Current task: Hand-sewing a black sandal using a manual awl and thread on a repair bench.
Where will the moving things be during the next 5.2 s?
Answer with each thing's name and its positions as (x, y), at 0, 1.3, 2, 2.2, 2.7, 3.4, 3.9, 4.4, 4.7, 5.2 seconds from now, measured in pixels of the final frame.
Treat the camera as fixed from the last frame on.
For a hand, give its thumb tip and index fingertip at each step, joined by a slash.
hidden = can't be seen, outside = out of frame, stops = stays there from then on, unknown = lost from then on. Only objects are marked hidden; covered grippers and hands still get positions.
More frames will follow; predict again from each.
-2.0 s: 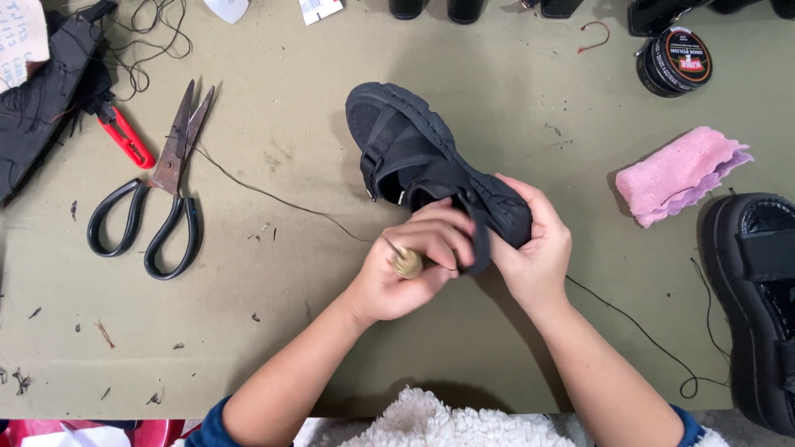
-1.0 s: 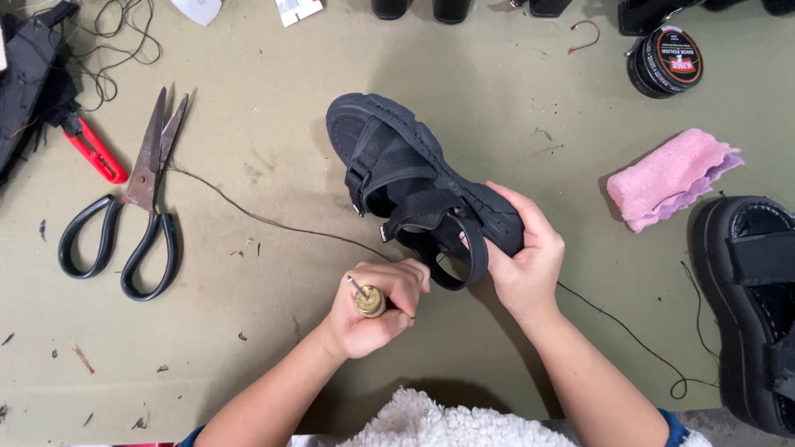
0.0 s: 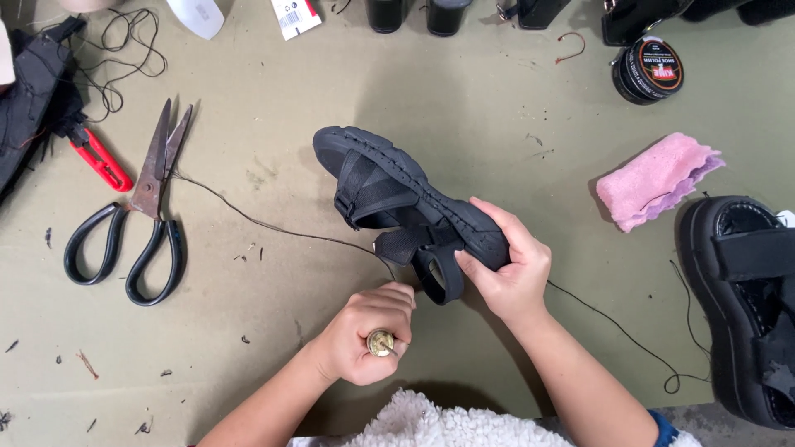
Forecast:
black strappy sandal: (410, 205) (410, 243) stops
wooden-handled awl: (380, 343) (301, 234) stops
long black sewing thread: (395, 278) (522, 268) (502, 267) (497, 272) (502, 263) (507, 261) (507, 262) (509, 259) stops
left hand: (396, 340)/(393, 349) (341, 226)/(341, 187) stops
right hand: (455, 247)/(475, 205) (475, 267)/(474, 228) (503, 267)/(507, 267) (499, 272)/(502, 274) (507, 262)/(507, 262) (514, 260)/(513, 262) (514, 259)/(515, 261) stops

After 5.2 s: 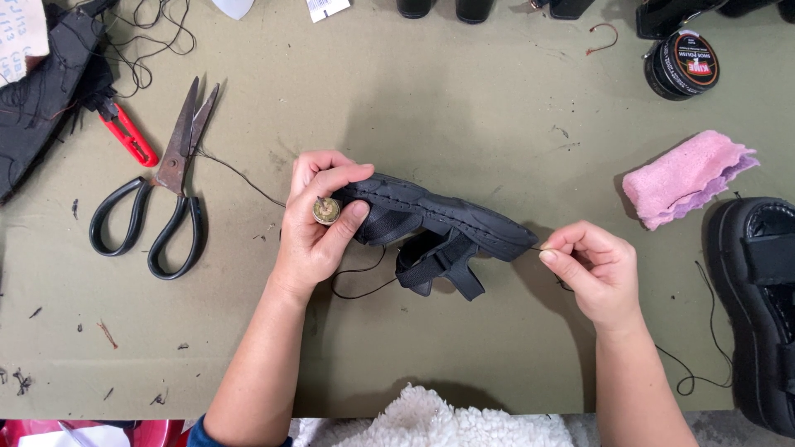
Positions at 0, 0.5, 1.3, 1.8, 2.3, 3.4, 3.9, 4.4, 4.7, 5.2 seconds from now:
black strappy sandal: (434, 226) (434, 226) (433, 227) (432, 227) (431, 228) (488, 157) (488, 157) (488, 157) (488, 157) (474, 169)
wooden-handled awl: (325, 210) (326, 210) (325, 211) (324, 212) (325, 212) (435, 60) outside (552, 312) (478, 243) (374, 145)
long black sewing thread: (538, 250) (537, 253) (533, 253) (538, 256) (541, 263) (611, 237) stops
left hand: (367, 202)/(370, 167) (366, 202)/(371, 167) (365, 203)/(368, 168) (365, 203)/(367, 169) (365, 203)/(367, 169) (428, 97)/(457, 29) outside/(748, 416) unknown
right hand: (543, 252)/(544, 253) (540, 255)/(541, 257) (536, 257)/(540, 259) (540, 260)/(546, 264) (543, 268)/(550, 271) (760, 133)/(758, 125) unknown

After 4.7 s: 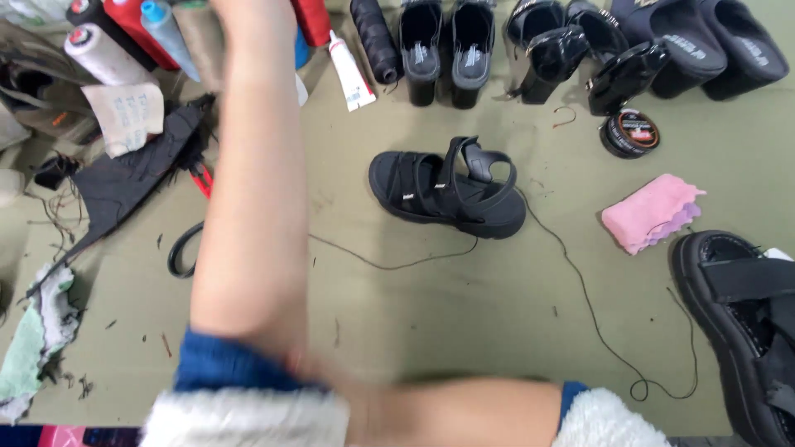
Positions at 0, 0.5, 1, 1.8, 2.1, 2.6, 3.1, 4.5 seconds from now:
black strappy sandal: (447, 190) (447, 206) (447, 219) (435, 242) (428, 253) (427, 257) stops
wooden-handled awl: (453, 258) (380, 193) (373, 206) (419, 327) (444, 323) stops
left hand: (341, 9)/(330, 7) (403, 199)/(413, 181) (401, 207)/(410, 195) (423, 342)/(410, 337) (444, 342)/(426, 340) (439, 338)/(422, 334) (436, 343)/(419, 340) (443, 342)/(429, 333)
right hand: (278, 334)/(230, 355) (535, 248)/(534, 247) (473, 252)/(500, 204) (473, 285)/(482, 258) (474, 290)/(479, 267) (472, 291)/(475, 266) (468, 291)/(472, 268) (464, 292)/(470, 266)

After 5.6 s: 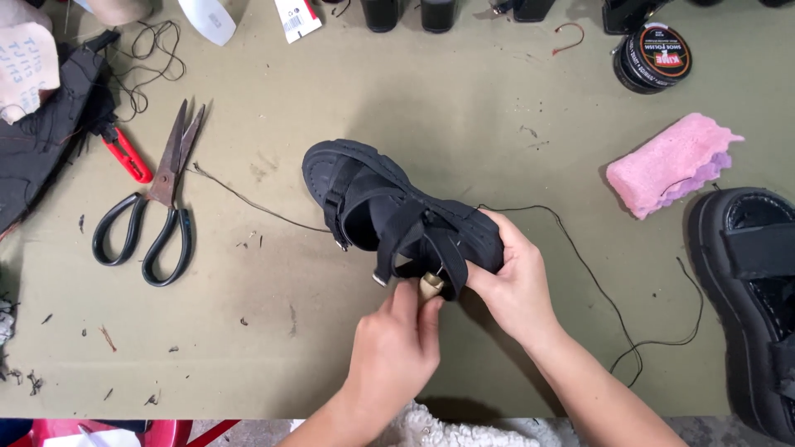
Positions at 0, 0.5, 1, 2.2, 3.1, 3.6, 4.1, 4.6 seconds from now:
black strappy sandal: (400, 214) (407, 220) (396, 240) (404, 233) (407, 221) (414, 230) (419, 226) (424, 220)
wooden-handled awl: (430, 287) (429, 290) (424, 308) (428, 305) (422, 299) (433, 304) (441, 301) (442, 291)
left hand: (433, 299)/(423, 303) (427, 300)/(430, 303) (421, 319)/(415, 328) (432, 325)/(434, 307) (403, 312)/(417, 318) (421, 318)/(415, 324) (429, 313)/(423, 325) (433, 304)/(421, 313)
right hand: (447, 259)/(457, 216) (459, 267)/(467, 217) (455, 286)/(462, 229) (461, 275)/(491, 206) (465, 283)/(454, 214) (477, 285)/(454, 234) (484, 281)/(463, 234) (487, 278)/(468, 236)

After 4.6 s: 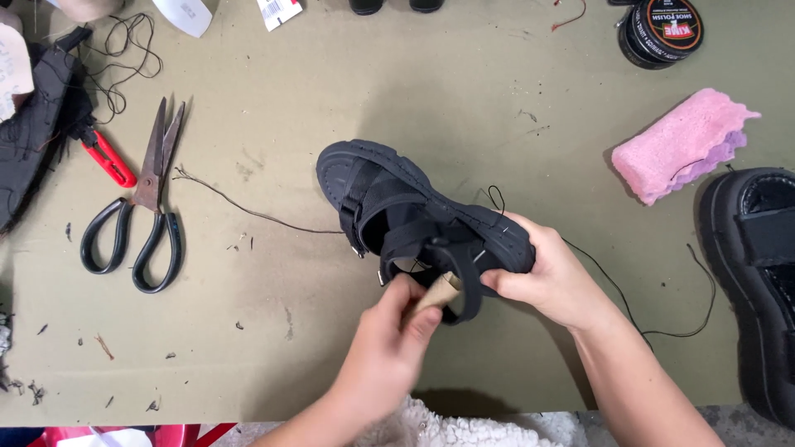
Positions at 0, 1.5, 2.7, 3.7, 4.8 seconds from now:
black strappy sandal: (420, 217) (429, 204) (374, 190) (377, 193) (385, 186)
wooden-handled awl: (441, 292) (457, 274) (367, 269) (381, 266) (396, 253)
long black sewing thread: (579, 250) (579, 250) (579, 250) (498, 229) (524, 186)
left hand: (432, 306)/(419, 315) (451, 301)/(435, 297) (359, 283)/(358, 268) (369, 282)/(360, 282) (389, 267)/(388, 256)
right hand: (488, 277)/(466, 232) (496, 268)/(482, 228) (465, 216)/(446, 156) (507, 238)/(497, 223) (534, 180)/(525, 170)

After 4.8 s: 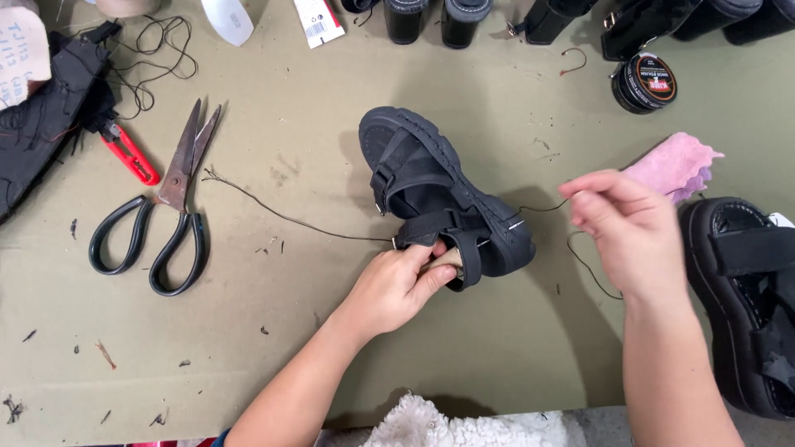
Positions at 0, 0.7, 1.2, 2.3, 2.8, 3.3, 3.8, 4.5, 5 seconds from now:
black strappy sandal: (441, 196) (439, 194) (439, 195) (434, 201) (431, 207) (433, 205) (430, 213) (425, 220) (420, 221)
wooden-handled awl: (448, 258) (448, 260) (446, 260) (468, 263) (465, 281) (464, 268) (463, 284) (454, 282) (452, 285)
long black sewing thread: (562, 202) (532, 223) (527, 223) (529, 190) (601, 277) stops
left hand: (447, 270)/(436, 261) (448, 270)/(435, 262) (449, 271)/(435, 261) (467, 260)/(469, 271) (463, 265)/(475, 288) (468, 285)/(456, 279) (455, 280)/(473, 297) (462, 297)/(449, 283) (451, 299)/(453, 300)
right hand: (580, 197)/(573, 187) (533, 224)/(540, 212) (531, 222)/(531, 204) (506, 235)/(525, 208) (497, 236)/(521, 209) (499, 236)/(522, 213) (497, 238)/(518, 214) (495, 243)/(514, 215) (492, 244)/(512, 215)

